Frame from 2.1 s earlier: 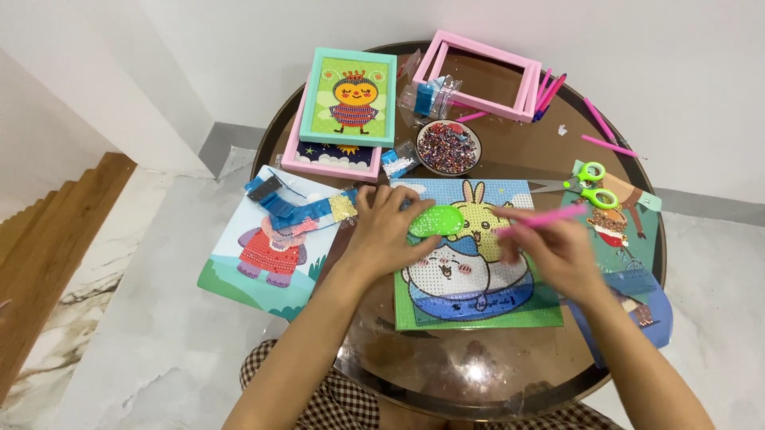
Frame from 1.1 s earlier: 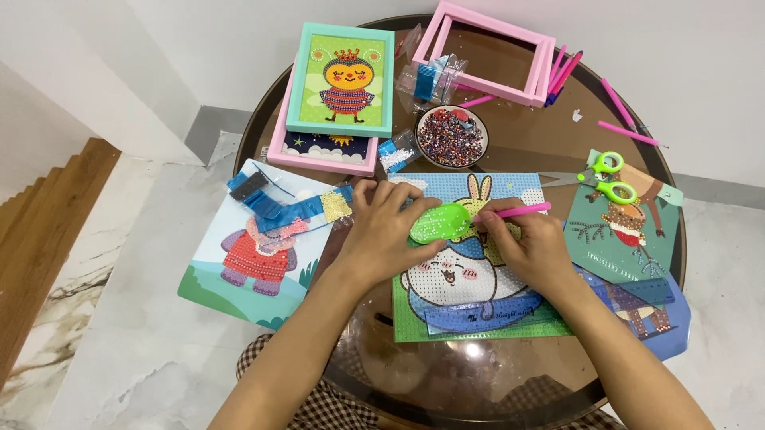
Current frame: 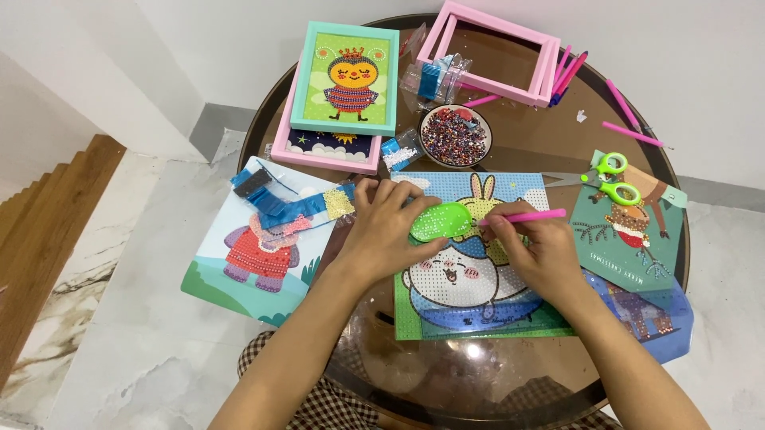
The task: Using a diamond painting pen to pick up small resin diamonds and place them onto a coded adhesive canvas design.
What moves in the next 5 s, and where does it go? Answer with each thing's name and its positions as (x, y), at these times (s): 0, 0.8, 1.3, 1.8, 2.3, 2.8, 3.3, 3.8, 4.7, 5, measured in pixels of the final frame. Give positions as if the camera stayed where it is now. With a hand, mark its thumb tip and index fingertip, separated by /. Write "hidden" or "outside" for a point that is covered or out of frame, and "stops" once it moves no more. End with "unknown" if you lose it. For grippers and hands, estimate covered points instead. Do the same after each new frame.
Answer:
pink diamond painting pen: (522, 217) (509, 216) (511, 217) (511, 212) (518, 214) (508, 219) (515, 215) (515, 245) (499, 258) (498, 258)
right hand: (497, 220)/(486, 219) (486, 217)/(478, 214) (487, 216)/(478, 215) (484, 214)/(477, 213) (493, 217)/(483, 217) (487, 218)/(479, 217) (492, 218)/(481, 216) (485, 249)/(472, 245) (476, 265)/(468, 264) (475, 266)/(468, 262)

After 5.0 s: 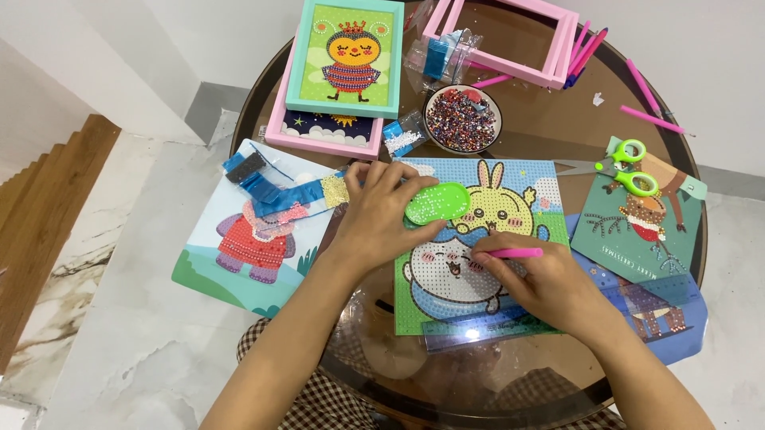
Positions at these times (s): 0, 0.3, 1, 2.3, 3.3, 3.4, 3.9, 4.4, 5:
pink diamond painting pen: (506, 253) (526, 248) (673, 334) (672, 341) (516, 219) (515, 221) (510, 223) (512, 224) (517, 238)
left hand: (442, 222)/(433, 183) (441, 223)/(432, 185) (449, 270)/(451, 176) (446, 245)/(438, 169) (434, 234)/(432, 190) stops
right hand: (482, 261)/(474, 256) (490, 256)/(478, 252) (634, 354)/(642, 341) (624, 343)/(628, 344) (489, 216)/(478, 212) (488, 218)/(477, 215) (481, 220)/(472, 217) (481, 220)/(472, 217) (486, 247)/(478, 246)

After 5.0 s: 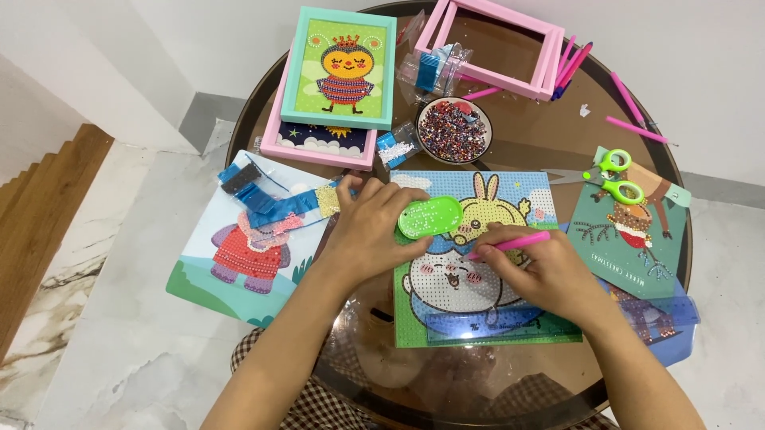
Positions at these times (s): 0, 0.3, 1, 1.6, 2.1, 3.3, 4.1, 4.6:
pink diamond painting pen: (509, 245) (505, 247) (502, 251) (655, 262) (638, 321) (694, 304) (490, 252) (485, 249)
left hand: (426, 240)/(424, 199) (427, 240)/(425, 199) (427, 240)/(425, 200) (423, 238)/(412, 198) (438, 253)/(425, 190) (426, 246)/(417, 202) stops
right hand: (479, 254)/(471, 253) (477, 254)/(470, 252) (475, 258)/(468, 254) (640, 254)/(606, 262) (603, 336)/(626, 342) (676, 306)/(638, 275) (460, 243)/(451, 236) (456, 237)/(447, 231)

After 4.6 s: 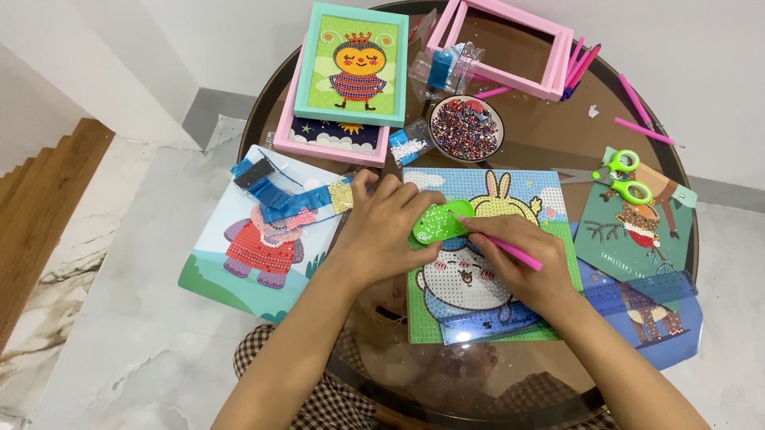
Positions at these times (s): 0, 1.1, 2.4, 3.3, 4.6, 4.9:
pink diamond painting pen: (501, 244) (516, 237) (525, 266) (595, 240) (635, 320) (657, 335)
transparent blue ruler: (568, 307) (568, 307) (568, 307) (568, 307) (562, 291) (573, 314)
left hand: (436, 242)/(439, 201) (436, 244)/(438, 201) (436, 238)/(432, 200) (435, 240)/(431, 199) (444, 226)/(433, 167) (445, 243)/(435, 187)
right hand: (472, 232)/(463, 226) (488, 223)/(476, 220) (495, 265)/(486, 266) (546, 232)/(536, 234) (608, 316)/(614, 329) (619, 342)/(632, 349)

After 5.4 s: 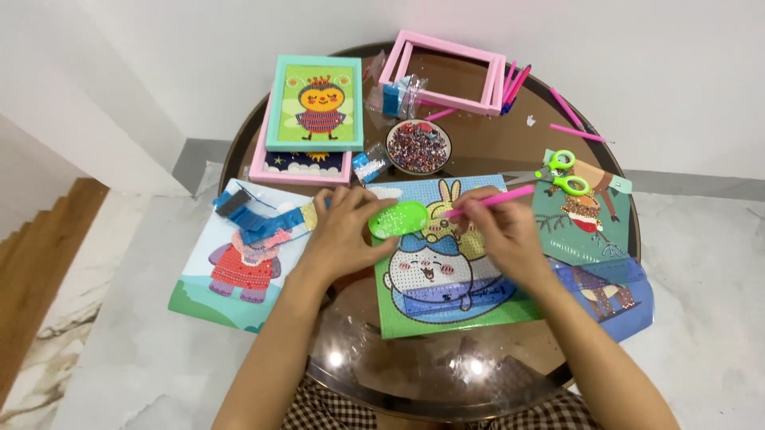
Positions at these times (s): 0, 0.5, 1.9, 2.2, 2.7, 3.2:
pink diamond painting pen: (490, 201) (458, 225) (451, 230) (452, 230) (463, 222) (475, 243)
right hand: (469, 204)/(454, 206) (437, 223)/(427, 219) (431, 229)/(419, 224) (433, 228)/(420, 223) (443, 221)/(434, 217) (457, 247)/(442, 252)

